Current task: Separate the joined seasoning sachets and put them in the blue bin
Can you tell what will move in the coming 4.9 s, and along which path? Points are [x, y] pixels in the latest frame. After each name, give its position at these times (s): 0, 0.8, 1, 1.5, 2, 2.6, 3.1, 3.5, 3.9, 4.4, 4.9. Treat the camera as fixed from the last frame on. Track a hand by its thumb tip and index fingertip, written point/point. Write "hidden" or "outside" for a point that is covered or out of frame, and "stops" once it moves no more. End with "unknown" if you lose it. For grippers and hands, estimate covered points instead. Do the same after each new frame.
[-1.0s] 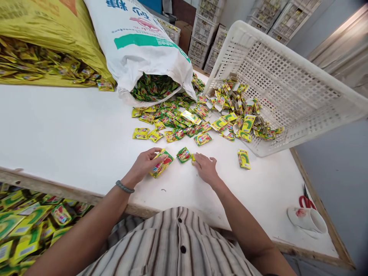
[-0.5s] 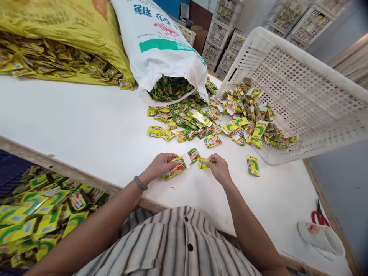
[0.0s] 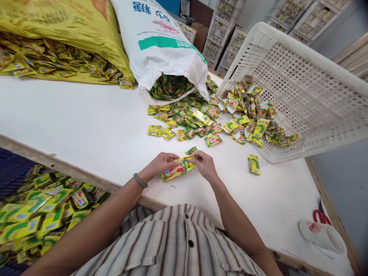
small yellow seasoning box: [173, 171] [173, 173] [173, 171] [171, 167] [174, 168] [176, 169] [178, 167] [177, 162] [177, 163] [176, 167] [179, 167]
yellow seasoning sachet: [189, 163] [188, 164] [187, 164] [184, 158] hidden hidden hidden hidden hidden hidden hidden
left hand: [184, 163]/[184, 163] [185, 164]/[184, 165] [185, 162]/[184, 164] [182, 158]/[179, 160] [184, 160]/[182, 160] [187, 164]/[186, 159] [188, 162]/[186, 157] [184, 153]/[178, 145] [184, 155]/[182, 149] [185, 157]/[178, 151] [186, 158]/[180, 152]
right hand: [189, 159]/[191, 158] [189, 158]/[191, 158] [188, 159]/[189, 159] [191, 152]/[196, 154] [191, 154]/[192, 156] [189, 157]/[189, 156] [189, 156]/[187, 158] [189, 156]/[191, 149] [185, 158]/[185, 154] [185, 159]/[183, 154] [189, 158]/[186, 157]

